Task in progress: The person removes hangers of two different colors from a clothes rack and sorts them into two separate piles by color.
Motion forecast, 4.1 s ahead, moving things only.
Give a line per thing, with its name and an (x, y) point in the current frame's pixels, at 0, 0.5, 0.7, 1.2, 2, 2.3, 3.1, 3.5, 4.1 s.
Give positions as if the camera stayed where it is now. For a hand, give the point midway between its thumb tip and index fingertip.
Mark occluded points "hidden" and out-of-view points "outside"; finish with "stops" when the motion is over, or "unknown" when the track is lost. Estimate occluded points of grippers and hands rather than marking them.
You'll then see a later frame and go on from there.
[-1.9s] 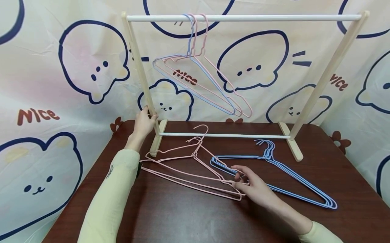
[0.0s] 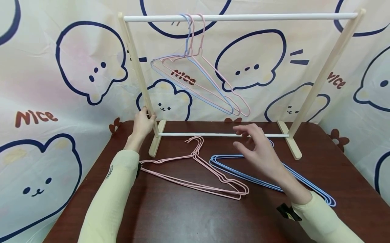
pink wire hanger: (204, 79) (204, 79) (204, 79) (204, 79) (206, 78) (207, 78) (225, 64) (236, 76) (244, 110)
right hand: (231, 136) (233, 121) (238, 115) (238, 106) (235, 101) (239, 99) (257, 96) (267, 108) (274, 132)

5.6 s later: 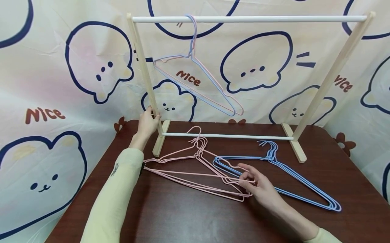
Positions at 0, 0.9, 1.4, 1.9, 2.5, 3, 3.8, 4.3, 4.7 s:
pink wire hanger: (200, 164) (198, 173) stops
pink wire hanger: (197, 79) (197, 79) (197, 79) (197, 79) (197, 79) (197, 80) (210, 70) (229, 72) (235, 79)
right hand: (234, 172) (233, 175) (237, 143) (238, 115) (230, 104) (229, 103) (242, 106) (257, 112) (262, 120)

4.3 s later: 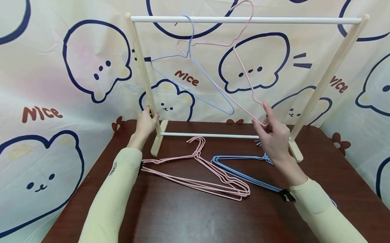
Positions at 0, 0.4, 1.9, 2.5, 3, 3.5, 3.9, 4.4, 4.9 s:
pink wire hanger: (227, 72) (233, 79) (213, 146) (199, 165) (196, 172) stops
right hand: (255, 111) (259, 119) (249, 163) (236, 174) (235, 179) (237, 158) (238, 133) (233, 115) (224, 108)

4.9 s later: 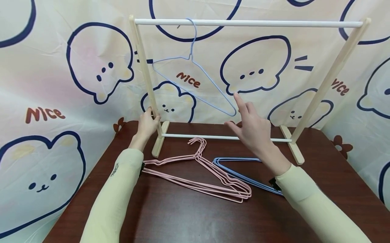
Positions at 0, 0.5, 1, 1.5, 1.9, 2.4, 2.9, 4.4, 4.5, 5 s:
blue wire hanger: (193, 82) (193, 83) (199, 78) (208, 73) (215, 80) (215, 107) (215, 132) (197, 172) stops
right hand: (226, 110) (220, 105) (226, 103) (239, 105) (246, 114) (251, 137) (252, 155) (237, 183) stops

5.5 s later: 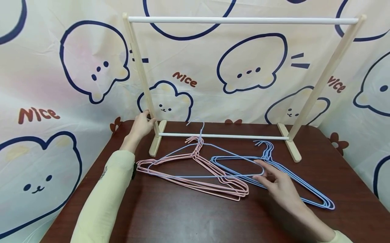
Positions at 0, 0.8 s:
blue wire hanger: (202, 163) (268, 160)
right hand: (250, 168) (321, 177)

